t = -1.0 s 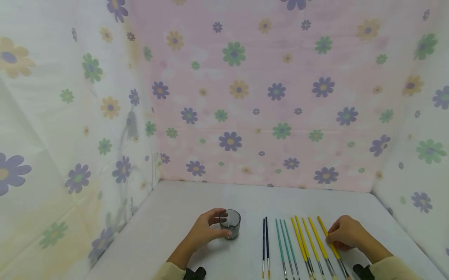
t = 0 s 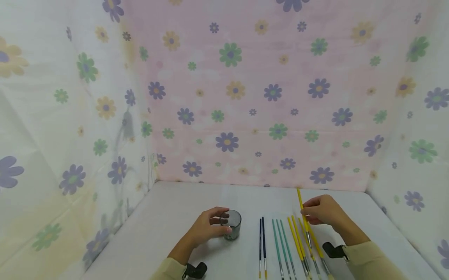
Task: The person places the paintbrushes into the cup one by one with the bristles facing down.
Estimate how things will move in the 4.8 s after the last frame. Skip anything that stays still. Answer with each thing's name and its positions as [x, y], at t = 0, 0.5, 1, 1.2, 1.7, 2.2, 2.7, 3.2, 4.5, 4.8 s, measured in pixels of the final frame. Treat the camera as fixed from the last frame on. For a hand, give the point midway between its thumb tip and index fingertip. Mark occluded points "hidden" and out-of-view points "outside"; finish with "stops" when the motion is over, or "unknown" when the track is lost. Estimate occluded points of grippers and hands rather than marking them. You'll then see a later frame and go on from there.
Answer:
thick yellow paintbrush with brown bristles: [305, 222] [291, 209] [275, 196] [270, 194] [257, 191] [244, 203] [240, 209] stops
right hand: [297, 209] [285, 197] [272, 187] [267, 186] [255, 187] [241, 197] [237, 203] [238, 203] [241, 203] [247, 205]

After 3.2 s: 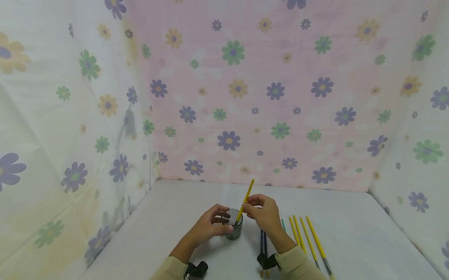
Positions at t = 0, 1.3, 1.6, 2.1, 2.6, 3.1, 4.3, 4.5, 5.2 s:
yellow paintbrush with pale bristles: [321, 249] [321, 249] [321, 249] [321, 249] [321, 249] [321, 249] [319, 248] [318, 247] [316, 236]
right hand: [240, 202] [242, 202] [248, 204] [261, 210] [281, 214] [300, 221] [312, 236] [310, 236] [308, 224]

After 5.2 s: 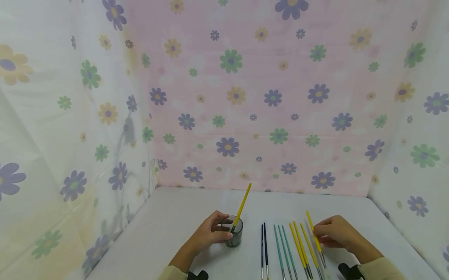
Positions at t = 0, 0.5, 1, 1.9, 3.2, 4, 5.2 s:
yellow paintbrush with pale bristles: [317, 243] [307, 229] [295, 209] [269, 191] [245, 211] [243, 213] [243, 214]
right hand: [309, 230] [300, 213] [290, 195] [268, 183] [243, 203] [240, 207] [246, 212]

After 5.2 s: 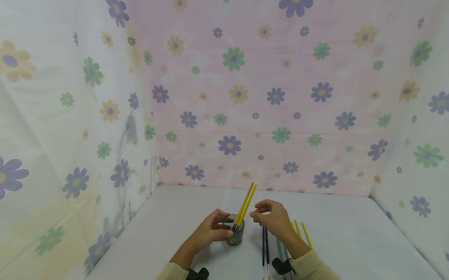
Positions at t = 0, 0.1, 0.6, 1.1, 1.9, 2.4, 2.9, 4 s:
right hand: [247, 210] [249, 211] [258, 214] [271, 218] [293, 230] [302, 237] [303, 241] [304, 229]

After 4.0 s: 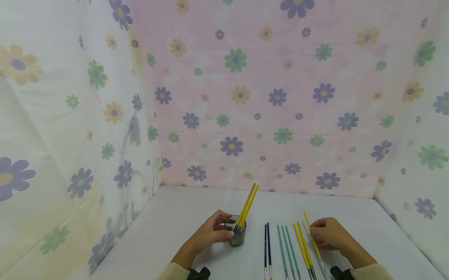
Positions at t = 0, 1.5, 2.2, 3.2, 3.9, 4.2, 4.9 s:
thin yellow paintbrush: [315, 244] [282, 197] [262, 199] [250, 212] [248, 214] stops
right hand: [306, 231] [277, 191] [259, 194] [246, 206] [243, 211] stops

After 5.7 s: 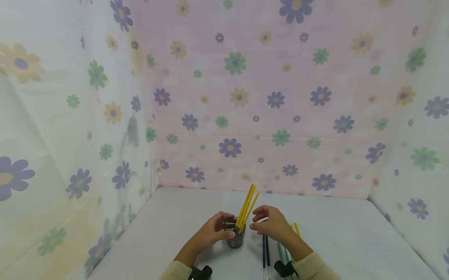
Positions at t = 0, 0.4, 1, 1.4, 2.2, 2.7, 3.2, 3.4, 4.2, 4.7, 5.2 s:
medium yellow paintbrush: [299, 233] [299, 233] [299, 233] [299, 233] [299, 233] [314, 251] [316, 250] [318, 250] [323, 250] [324, 248] [320, 241]
right hand: [246, 220] [253, 220] [269, 225] [276, 226] [289, 234] [295, 237] [302, 238] [303, 239] [308, 240] [309, 238] [304, 227]

